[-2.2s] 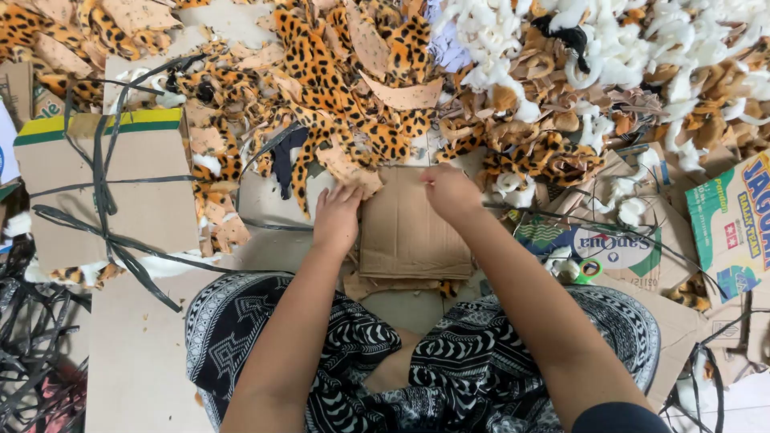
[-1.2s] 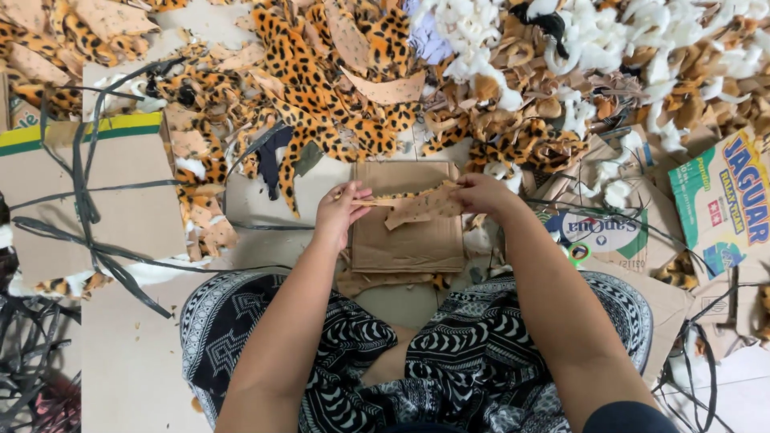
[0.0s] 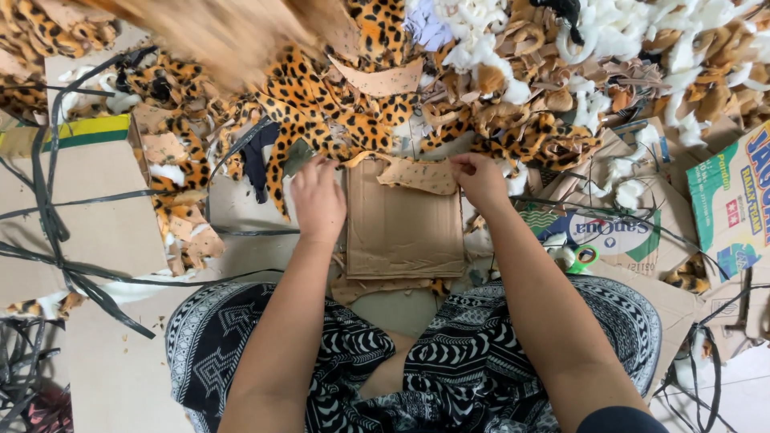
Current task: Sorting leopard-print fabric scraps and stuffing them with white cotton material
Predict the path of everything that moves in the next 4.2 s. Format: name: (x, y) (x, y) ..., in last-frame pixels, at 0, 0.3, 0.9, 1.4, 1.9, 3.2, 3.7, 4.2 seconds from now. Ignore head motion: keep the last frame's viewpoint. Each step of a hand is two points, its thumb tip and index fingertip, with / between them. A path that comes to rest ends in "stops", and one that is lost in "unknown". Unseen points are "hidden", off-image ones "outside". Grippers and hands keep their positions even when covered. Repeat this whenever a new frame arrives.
flat brown cardboard piece: (404, 220) (404, 220) (402, 241) (405, 265) (406, 266) (398, 236) (401, 256) (400, 248)
large orange leopard-print scrap: hidden (420, 89) (420, 89) (431, 137) (417, 118) (535, 90) stops
wide tan-backed spotted scrap: hidden hidden hidden hidden (427, 202) (427, 202) (387, 218) (375, 216)
left hand: (337, 183)/(337, 165) (366, 190)/(358, 183) (392, 229)/(363, 208) (388, 235)/(371, 222) (377, 160)/(384, 160) (402, 247)/(370, 208) (388, 260)/(332, 214) (388, 256)/(378, 213)
right hand: (453, 176)/(451, 164) (424, 188)/(421, 175) (407, 207)/(416, 163) (464, 141)/(460, 127) (452, 88)/(443, 101) (437, 158)/(434, 128) (383, 227)/(387, 208) (381, 190)/(380, 181)

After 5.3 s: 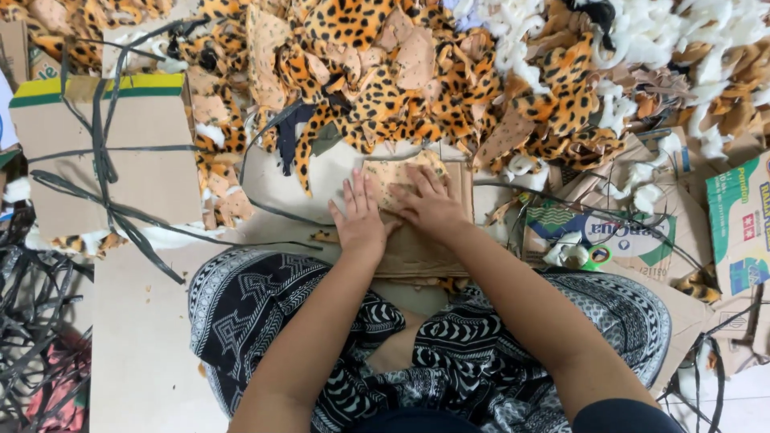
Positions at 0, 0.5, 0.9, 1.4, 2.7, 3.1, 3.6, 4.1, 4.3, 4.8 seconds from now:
wide tan-backed spotted scrap: (403, 180) (402, 184) (411, 196) (421, 199) (409, 198) (397, 197) (405, 190) (395, 186) (392, 180) (401, 182)
curved tan-backed spotted scrap: (416, 60) (416, 60) (416, 60) (416, 60) (416, 60) (416, 60) (416, 60) (416, 60) (416, 60) (410, 38)
left hand: (396, 221)/(366, 178) (401, 223)/(382, 181) (396, 222)/(362, 178) (395, 221)/(374, 181) (365, 201)/(359, 191) (373, 196)/(353, 184) (379, 203)/(369, 207) (367, 196)/(356, 201) (387, 205)/(392, 189) (395, 189)/(400, 182)
right hand: (397, 215)/(390, 189) (432, 198)/(423, 185) (444, 217)/(454, 217) (427, 192)/(441, 165) (406, 229)/(405, 189) (402, 197)/(398, 170) (439, 185)/(444, 176) (425, 182)/(435, 170) (412, 191)/(414, 183) (415, 65)/(411, 54)

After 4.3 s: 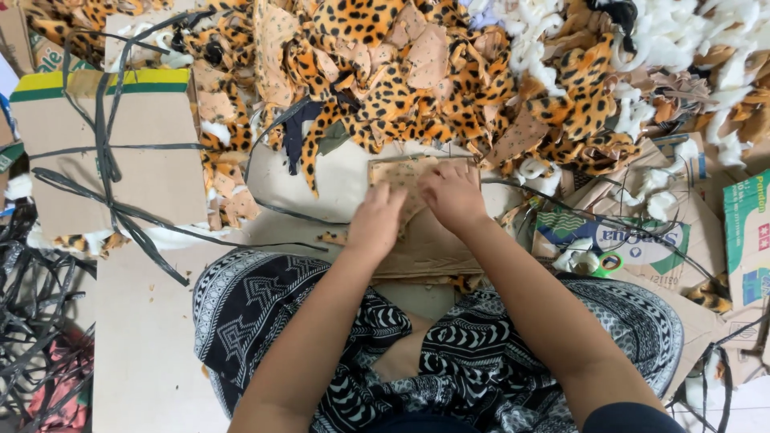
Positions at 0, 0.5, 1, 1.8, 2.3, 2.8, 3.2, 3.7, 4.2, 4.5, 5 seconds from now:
curved tan-backed spotted scrap: (428, 57) (425, 38) (429, 170) (458, 201) (460, 206) (466, 216) (467, 206) (463, 219) (458, 222) (460, 222) (459, 215)
left hand: (397, 210)/(403, 194) (406, 195)/(411, 186) (392, 167)/(426, 172) (428, 195)/(420, 187) (424, 231)/(426, 207) (446, 233)/(459, 200) (448, 234)/(449, 204) (421, 232)/(417, 193) (423, 230)/(416, 195) (434, 237)/(415, 195) (421, 180)/(407, 158)
right hand: (422, 196)/(424, 187) (431, 68)/(427, 56) (450, 165)/(458, 145) (464, 207)/(457, 200) (470, 196)/(479, 183) (465, 190)/(458, 176) (491, 179)/(491, 171) (453, 227)/(442, 182) (447, 205)/(448, 176) (447, 198)/(448, 177) (426, 127)/(429, 113)

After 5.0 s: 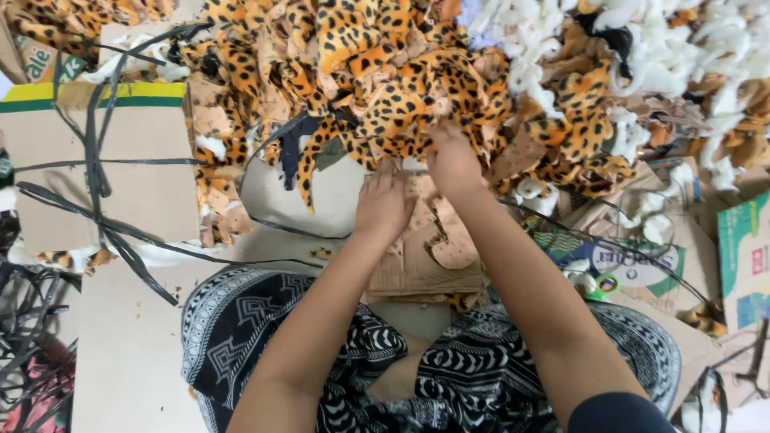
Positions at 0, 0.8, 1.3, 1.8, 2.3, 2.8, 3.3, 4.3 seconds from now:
jagged tan-backed spotted scrap: (440, 113) (401, 105) (417, 222) (423, 245) (419, 246) stops
squarish tan-backed spotted scrap: hidden hidden (385, 116) (385, 116) (385, 116) (379, 108) (388, 142) (385, 113)
left hand: (418, 197)/(405, 175) (401, 119)/(396, 98) (400, 228)/(391, 219) (405, 247)/(399, 242) (401, 242)/(401, 237) (383, 170)/(383, 165) (405, 171)/(358, 104) (364, 114)/(368, 129)
right hand: (424, 145)/(428, 130) (415, 96)/(408, 96) (439, 225)/(448, 210) (443, 227)/(446, 215) (433, 236)/(431, 232) (397, 115)/(399, 125) (416, 131)/(406, 127) (391, 112)/(398, 110)

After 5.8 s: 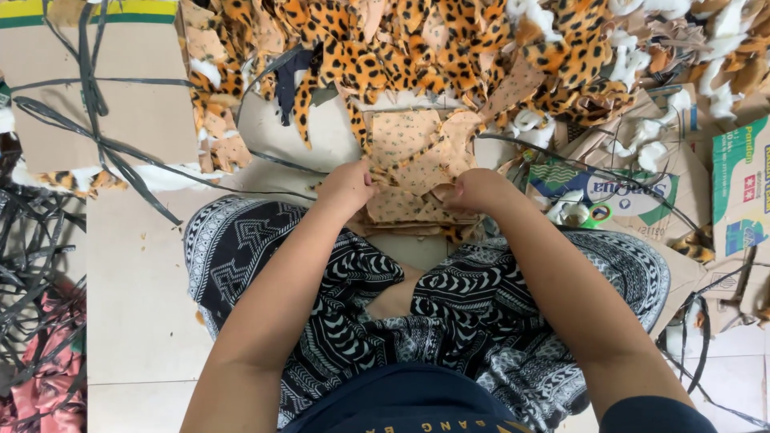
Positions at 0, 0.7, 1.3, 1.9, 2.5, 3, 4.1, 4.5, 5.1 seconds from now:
long tapered tan-backed scrap: hidden hidden (390, 74) (377, 71) (384, 31) (401, 108) (443, 206) (462, 192) (450, 192)
left hand: (373, 186)/(368, 186) (388, 127)/(385, 123) (372, 94)/(367, 75) (362, 74)/(362, 65) (347, 41)/(354, 46) (378, 97)/(371, 97) (413, 193)/(410, 185) (429, 216)/(430, 216) (422, 188)/(416, 185)
right hand: (453, 209)/(461, 203) (435, 137)/(434, 136) (409, 85)/(411, 79) (404, 49)/(395, 51) (398, 39)/(391, 34) (443, 113)/(443, 110) (489, 213)/(488, 209) (495, 165)/(492, 155) (492, 199)/(482, 187)

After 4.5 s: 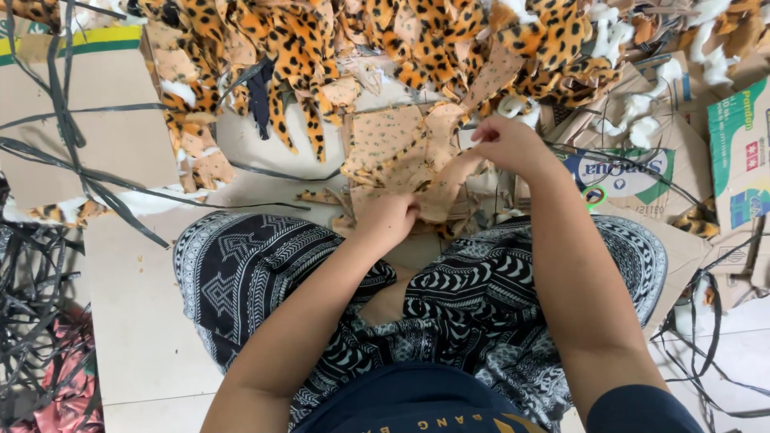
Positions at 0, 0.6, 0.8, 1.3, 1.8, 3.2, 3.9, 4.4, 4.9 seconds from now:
long tapered tan-backed scrap: (446, 185) (435, 186) (427, 191) (445, 179) (420, 169) (413, 182) (406, 181) (395, 181) (395, 181)
left hand: (414, 212)/(416, 212) (404, 185)/(398, 182) (391, 183)/(388, 176) (443, 176)/(449, 146) (411, 189)/(406, 181) (395, 188)/(394, 183) (399, 173)/(384, 140) (366, 145)/(329, 122) (364, 147)/(352, 120)
right hand: (477, 154)/(474, 144) (478, 189)/(469, 177) (473, 195)/(463, 186) (443, 205)/(434, 157) (457, 146)/(454, 137) (430, 197)/(435, 192) (403, 164)/(417, 126) (399, 158)/(406, 121) (378, 166)/(381, 130)

